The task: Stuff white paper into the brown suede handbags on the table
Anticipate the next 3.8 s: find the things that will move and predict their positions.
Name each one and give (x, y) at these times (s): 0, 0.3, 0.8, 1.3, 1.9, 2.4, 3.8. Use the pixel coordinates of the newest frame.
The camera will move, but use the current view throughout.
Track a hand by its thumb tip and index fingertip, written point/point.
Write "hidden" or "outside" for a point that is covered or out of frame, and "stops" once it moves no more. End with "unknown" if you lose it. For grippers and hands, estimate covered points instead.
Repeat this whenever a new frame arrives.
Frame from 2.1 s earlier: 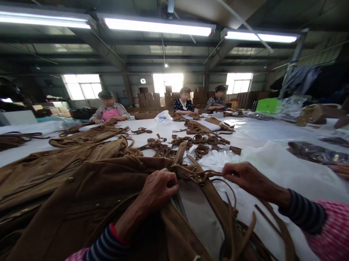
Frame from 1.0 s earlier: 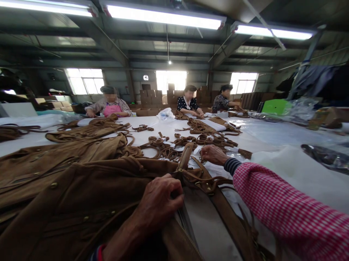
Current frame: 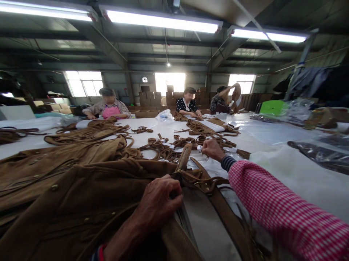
brown suede handbag: (120, 214) (120, 220) (119, 242) (116, 245) (114, 244) (116, 244) (125, 254)
bundled brown strap with white wrap: (201, 149) (225, 133) (224, 191) (226, 191) (226, 192) (226, 192) (205, 184)
right hand: (205, 151)/(204, 152) (223, 123)/(224, 124) (221, 226)/(223, 232) (261, 246)/(278, 257) (251, 232)/(258, 244) (235, 226)/(237, 240) (200, 214)/(200, 219)

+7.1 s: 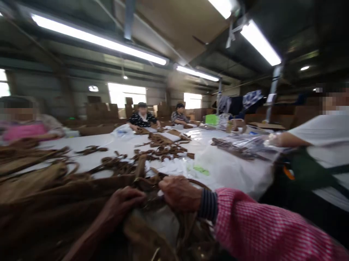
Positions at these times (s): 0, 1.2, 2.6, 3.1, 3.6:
brown suede handbag: hidden outside outside (71, 255) outside
bundled brown strap with white wrap: (159, 187) (150, 192) (148, 192) (154, 188) (170, 193)
right hand: (163, 197)/(164, 198) (142, 188)/(146, 192) (139, 192)/(146, 197) (140, 192)/(144, 195) (177, 205)/(171, 187)

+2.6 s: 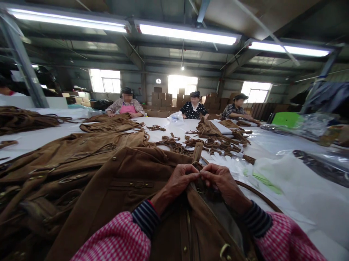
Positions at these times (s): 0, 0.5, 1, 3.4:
brown suede handbag: (158, 207) (157, 191) (168, 204) (178, 196)
bundled brown strap with white wrap: (207, 174) (213, 174) (229, 185) hidden
left hand: (203, 175)/(201, 179) (203, 173)/(199, 178) (206, 216)/(232, 235) (193, 151)/(189, 154)
right hand: (200, 170)/(203, 177) (200, 171)/(202, 175) (239, 202)/(229, 180) (220, 177)/(222, 180)

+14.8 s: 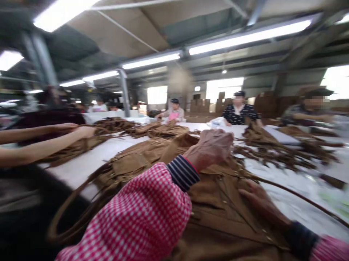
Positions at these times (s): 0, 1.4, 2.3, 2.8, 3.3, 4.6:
brown suede handbag: (210, 203) (208, 195) (212, 193) (208, 185) (205, 175) (201, 171)
left hand: (233, 148)/(229, 146) (239, 163)/(243, 164) (230, 150)/(229, 151) (241, 160)/(233, 160) (240, 159)/(237, 158) (237, 150)/(233, 136)
right hand: (232, 183)/(232, 181) (316, 174)/(306, 165) (243, 176)/(245, 179) (246, 180)/(239, 174) (241, 181)/(229, 175) (241, 147)/(238, 145)

